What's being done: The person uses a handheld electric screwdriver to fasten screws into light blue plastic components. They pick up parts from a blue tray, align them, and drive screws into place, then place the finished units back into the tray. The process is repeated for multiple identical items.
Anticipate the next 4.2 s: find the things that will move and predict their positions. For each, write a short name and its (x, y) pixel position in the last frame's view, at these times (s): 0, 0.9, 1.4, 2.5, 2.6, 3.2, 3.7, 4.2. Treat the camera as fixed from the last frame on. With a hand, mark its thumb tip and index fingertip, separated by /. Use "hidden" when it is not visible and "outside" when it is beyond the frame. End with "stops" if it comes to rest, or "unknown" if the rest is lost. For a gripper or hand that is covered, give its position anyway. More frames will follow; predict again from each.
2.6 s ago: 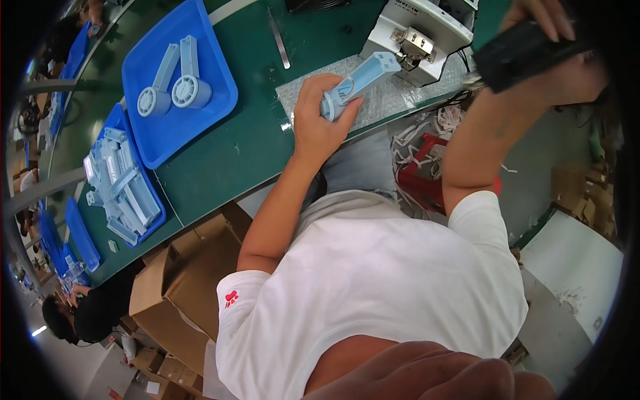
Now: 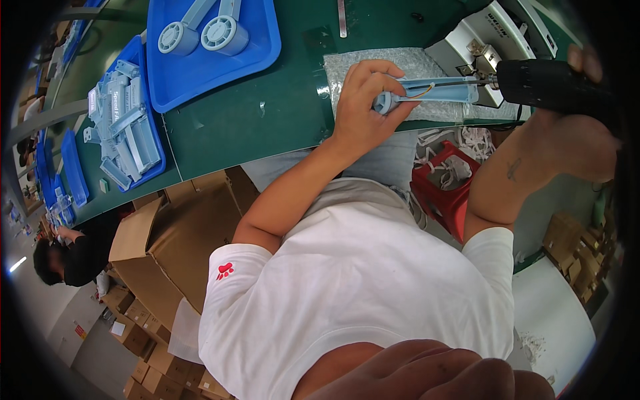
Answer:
black electric screwdriver: (548, 84) hidden hidden hidden hidden hidden (579, 58) (555, 32)
light blue plastic fan housing: (422, 94) (377, 64) outside outside stops
light blue plastic fan housing: (184, 29) (184, 29) (184, 29) (194, 18) (196, 11) (392, 49) (409, 68) (411, 71)
left hand: (412, 102)/(399, 91) (386, 114)/(368, 67) (171, 5)/outside (203, 42)/(192, 17) (200, 38)/(187, 14) (375, 70)/(359, 51) (396, 85)/(385, 62) (406, 88)/(393, 64)

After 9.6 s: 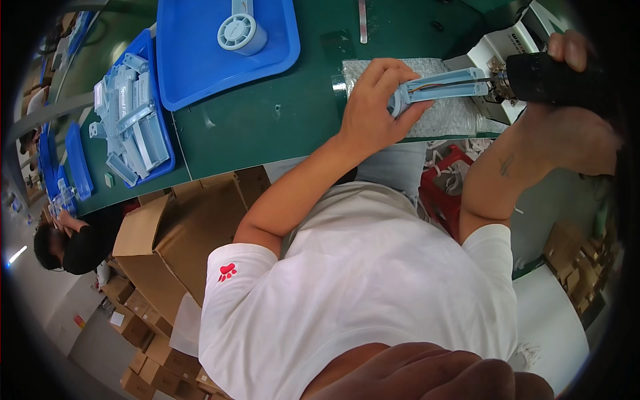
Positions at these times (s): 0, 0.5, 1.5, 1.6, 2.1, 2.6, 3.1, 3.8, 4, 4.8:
light blue plastic fan housing: (435, 88) (437, 92) outside outside outside outside stops
light blue plastic fan housing: (241, 26) (241, 26) (241, 26) (241, 26) (241, 26) (241, 26) (228, 3) (422, 74) (418, 75) (428, 94)
left hand: (425, 105)/(415, 81) (424, 107)/(416, 82) outside outside outside outside (266, 23)/outside (413, 104)/(402, 57) (410, 98)/(399, 70) (416, 110)/(414, 84)

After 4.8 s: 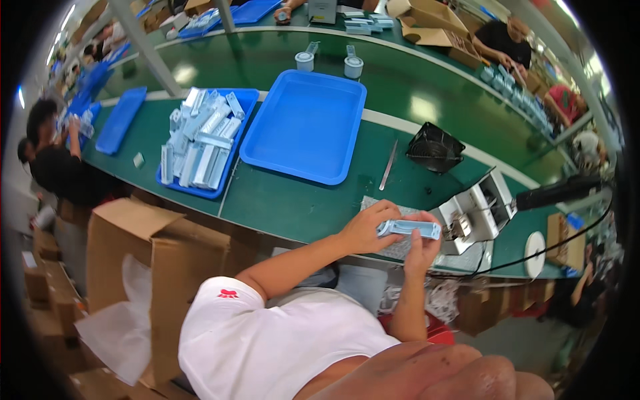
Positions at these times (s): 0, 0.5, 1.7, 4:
black electric screwdriver: (555, 193) (555, 193) (555, 193) (486, 196)
right hand: (413, 231)/(424, 214) (402, 234)/(415, 219) (391, 232)/(409, 210) (546, 190)/(525, 165)

